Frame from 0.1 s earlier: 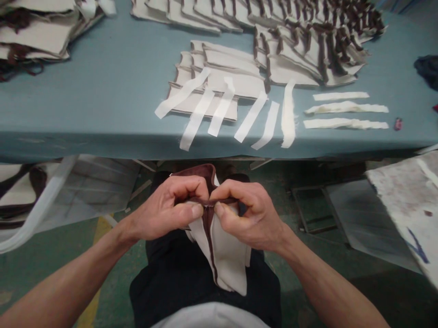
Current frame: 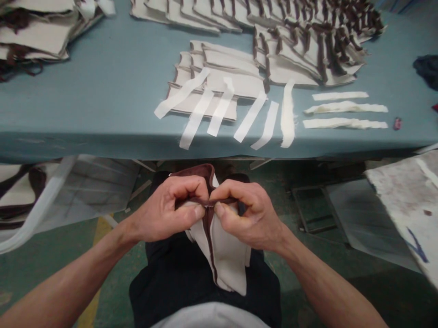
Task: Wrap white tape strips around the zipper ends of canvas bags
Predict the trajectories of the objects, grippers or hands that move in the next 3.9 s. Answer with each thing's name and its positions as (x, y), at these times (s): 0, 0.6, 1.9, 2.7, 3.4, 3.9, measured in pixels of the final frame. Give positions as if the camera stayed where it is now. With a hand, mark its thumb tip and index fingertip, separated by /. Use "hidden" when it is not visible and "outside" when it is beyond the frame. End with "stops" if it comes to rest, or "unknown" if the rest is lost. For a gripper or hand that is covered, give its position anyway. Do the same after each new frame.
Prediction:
cream canvas bag with brown trim: (216, 237) (228, 236) (227, 234) (216, 246) (229, 252) (213, 237)
left hand: (203, 209)/(192, 213) (209, 211)/(204, 225) (225, 203)/(207, 228) (208, 214)/(198, 225) (230, 215)/(197, 238) (180, 182)/(155, 208)
right hand: (221, 206)/(212, 213) (207, 209)/(241, 217) (225, 209)/(239, 225) (222, 209)/(218, 223) (226, 215)/(229, 224) (240, 192)/(254, 190)

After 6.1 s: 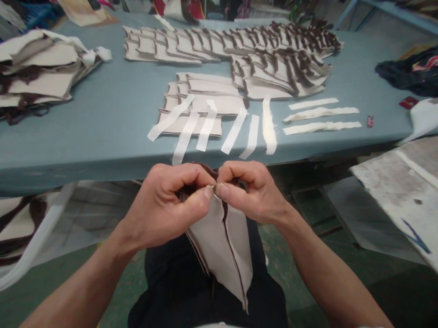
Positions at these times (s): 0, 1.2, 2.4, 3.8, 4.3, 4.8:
cream canvas bag with brown trim: (220, 235) (204, 256) (188, 220) hidden hidden (166, 206)
white tape strip: (171, 117) (171, 117) (171, 117) (166, 125) (128, 96) (176, 143)
left hand: (206, 189)/(209, 204) (192, 212)/(197, 218) (178, 186)/(187, 195) unknown
right hand: (212, 190)/(229, 198) (202, 210)/(207, 217) (189, 191)/(190, 193) (187, 103)/(190, 104) (130, 79)/(145, 83) (155, 125)/(170, 146)

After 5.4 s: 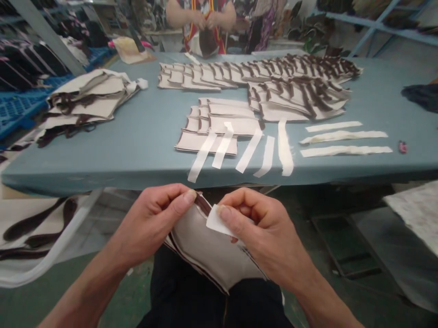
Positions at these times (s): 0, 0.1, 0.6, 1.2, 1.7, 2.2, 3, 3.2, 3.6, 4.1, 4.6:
cream canvas bag with brown trim: (209, 246) (203, 237) (204, 240) (201, 235) (201, 236) (205, 232) (210, 234) (211, 242) (210, 232) (228, 261) (237, 291)
white tape strip: hidden hidden (197, 227) (191, 210) (197, 210) (206, 211) (213, 219) (211, 220) (224, 232) (233, 243) hidden
left hand: (199, 194)/(200, 215) (197, 188)/(197, 210) (204, 206)/(204, 227) (200, 204)/(199, 223) (197, 205)/(196, 223) (199, 203)/(200, 220) (205, 220)/(212, 220) (202, 221)/(211, 221) (210, 222)/(218, 221) (206, 213)/(216, 215) (220, 228)/(234, 237)
right hand: (214, 207)/(216, 217) (212, 202)/(212, 212) (212, 209)/(215, 216) (207, 205)/(211, 213) (204, 206)/(208, 214) (206, 206)/(210, 211) (207, 211)/(215, 218) (208, 213)/(214, 214) (219, 212)/(214, 216) (225, 210)/(226, 226) (235, 230)/(233, 215)

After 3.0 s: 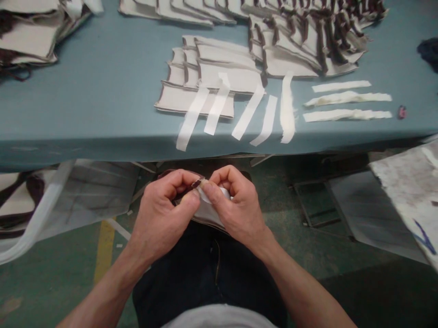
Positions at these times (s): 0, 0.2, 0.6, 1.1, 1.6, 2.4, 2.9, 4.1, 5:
cream canvas bag with brown trim: (203, 208) (204, 216) (200, 202) (217, 224) (219, 244) (214, 249) (213, 255) (213, 246) (209, 249)
white tape strip: (211, 194) (206, 194) (215, 200) (216, 198) (251, 241) (224, 242) (214, 260) (222, 245) (219, 270)
left hand: (197, 193)/(205, 193) (193, 194)/(204, 194) (203, 194)/(212, 193) (197, 185)/(210, 186) (218, 203)/(235, 212) (197, 204)/(216, 208) (189, 224)/(206, 225) (202, 212)/(189, 235) (209, 219)/(188, 241)
right hand: (199, 183)/(209, 190) (200, 185)/(207, 185) (213, 183)/(207, 188) (221, 180)/(221, 198) (238, 204)/(236, 186) (212, 208)/(226, 214) (210, 222)/(219, 228) (210, 209)/(202, 215) (216, 215)/(223, 226)

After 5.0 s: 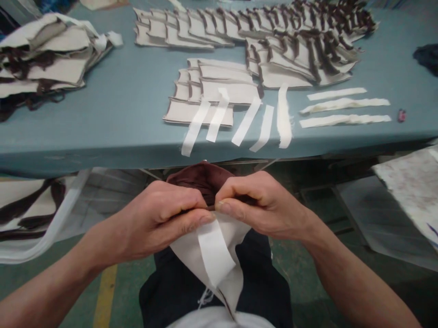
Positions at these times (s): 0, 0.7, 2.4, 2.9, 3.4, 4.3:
cream canvas bag with brown trim: (211, 246) (210, 236) outside outside hidden hidden
white tape strip: (215, 251) (220, 241) hidden hidden hidden hidden
left hand: (208, 210)/(190, 228) (211, 207)/(183, 224) outside outside (160, 112)/(156, 113) (175, 103)/(172, 114)
right hand: (213, 205)/(220, 216) (210, 195)/(215, 201) unknown

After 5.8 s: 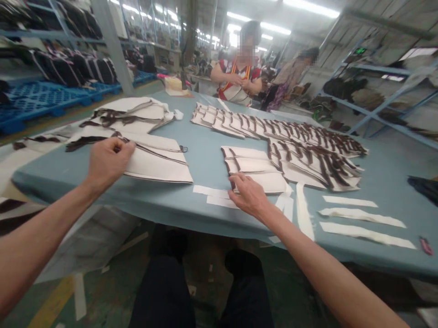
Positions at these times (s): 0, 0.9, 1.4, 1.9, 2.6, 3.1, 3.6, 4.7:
cream canvas bag with brown trim: (156, 162) (173, 293) outside outside outside outside outside (209, 284)
right hand: (231, 191)/(228, 181) (227, 308)/(212, 307) outside outside outside outside outside (223, 293)/(221, 307)

